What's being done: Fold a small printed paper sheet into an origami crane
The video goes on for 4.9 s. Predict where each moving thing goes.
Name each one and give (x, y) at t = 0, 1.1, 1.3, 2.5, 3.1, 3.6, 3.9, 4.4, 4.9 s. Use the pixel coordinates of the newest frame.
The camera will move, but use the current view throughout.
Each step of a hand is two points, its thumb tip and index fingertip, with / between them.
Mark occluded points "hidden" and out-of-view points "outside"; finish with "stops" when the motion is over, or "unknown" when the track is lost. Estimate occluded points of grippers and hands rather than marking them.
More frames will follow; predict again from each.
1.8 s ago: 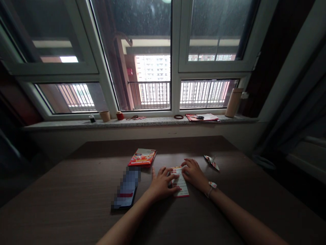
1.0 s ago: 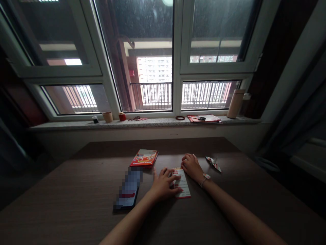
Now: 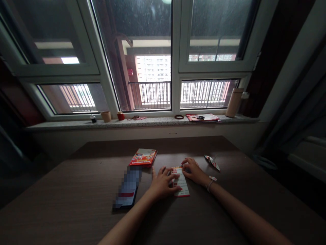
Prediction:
left hand: (181, 190)/(179, 177) (179, 183)/(177, 172) stops
right hand: (183, 172)/(183, 173) (186, 181)/(185, 183) (187, 185)/(186, 186) (187, 187)/(187, 187) (186, 176)/(185, 177) (186, 181)/(186, 181) (185, 180)/(185, 181) (181, 166)/(180, 167) (180, 161)/(179, 162)

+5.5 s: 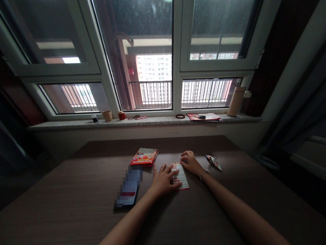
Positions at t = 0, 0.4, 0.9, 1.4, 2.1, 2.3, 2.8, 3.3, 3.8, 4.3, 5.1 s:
right hand: (182, 162)/(181, 163) (182, 164)/(181, 166) (185, 176)/(185, 177) (191, 190)/(190, 191) (189, 188)/(188, 188) (189, 190)/(189, 190) (188, 186)/(188, 186) (185, 176)/(184, 176) (182, 166)/(181, 166) (181, 162)/(181, 163) (184, 177)/(180, 173)

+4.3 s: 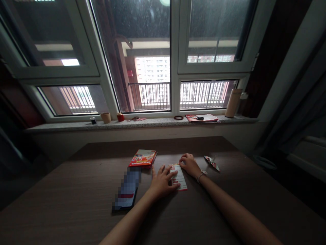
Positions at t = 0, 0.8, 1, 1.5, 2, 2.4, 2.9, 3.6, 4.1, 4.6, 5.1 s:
small printed paper sheet: (178, 177) (177, 177) (177, 176) (178, 177) (176, 177) (176, 175) (176, 170) (179, 169) (178, 171) (175, 174) (175, 176)
left hand: (180, 186)/(178, 173) (178, 183)/(175, 167) (177, 183)/(174, 170) (175, 183)/(176, 175) (174, 179)/(175, 175) (173, 176)/(173, 174) (171, 175)/(170, 170) (176, 178)/(177, 176) (176, 181)/(174, 173) (172, 184)/(176, 176) (174, 195)/(176, 176)
right hand: (180, 163)/(179, 164) (183, 178)/(179, 174) (183, 177)/(180, 174) (185, 175)/(180, 175) (181, 185)/(179, 176) (179, 184)/(178, 176) (184, 172)/(182, 174) (191, 168)/(191, 158) (188, 174)/(184, 173) (183, 185)/(178, 174) (184, 192)/(179, 175)

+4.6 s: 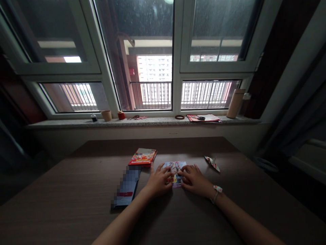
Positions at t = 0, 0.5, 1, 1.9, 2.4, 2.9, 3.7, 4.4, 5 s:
left hand: (171, 184)/(175, 176) (173, 195)/(176, 176) (173, 189)/(175, 181) (169, 176)/(173, 169) (169, 177)/(171, 177) (170, 178)/(172, 175) (170, 175)/(172, 173) stops
right hand: (182, 185)/(178, 174) (183, 193)/(178, 175) (183, 195)/(179, 176) (187, 172)/(184, 167) (184, 179)/(183, 176) (184, 179)/(182, 175) (184, 176)/(183, 174) stops

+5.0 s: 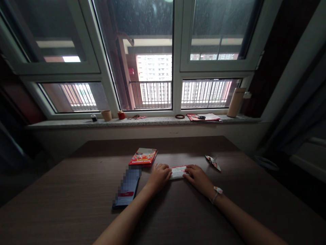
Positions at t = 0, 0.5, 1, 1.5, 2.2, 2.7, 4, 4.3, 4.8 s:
left hand: (171, 173)/(173, 172) (171, 173)/(173, 172) (171, 175)/(173, 171) (174, 176)/(175, 171) (174, 177)/(174, 170) stops
right hand: (185, 174)/(183, 172) (185, 174)/(183, 171) (184, 174)/(183, 173) (184, 175)/(185, 174) (180, 177)/(181, 171) (180, 178)/(181, 170) (189, 177)/(183, 169) (192, 176)/(185, 169) (193, 176)/(185, 170)

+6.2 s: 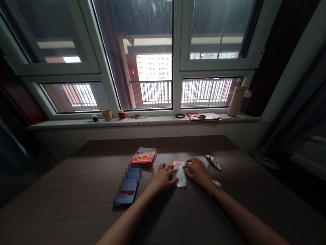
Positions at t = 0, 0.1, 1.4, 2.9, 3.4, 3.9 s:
left hand: (178, 180)/(179, 170) (178, 180)/(179, 170) (178, 180)/(179, 170) (178, 186)/(176, 173) stops
right hand: (185, 171)/(183, 168) (185, 173)/(183, 168) (185, 178)/(184, 170) (187, 177)/(187, 177) (184, 177)/(183, 176) (182, 170)/(181, 170)

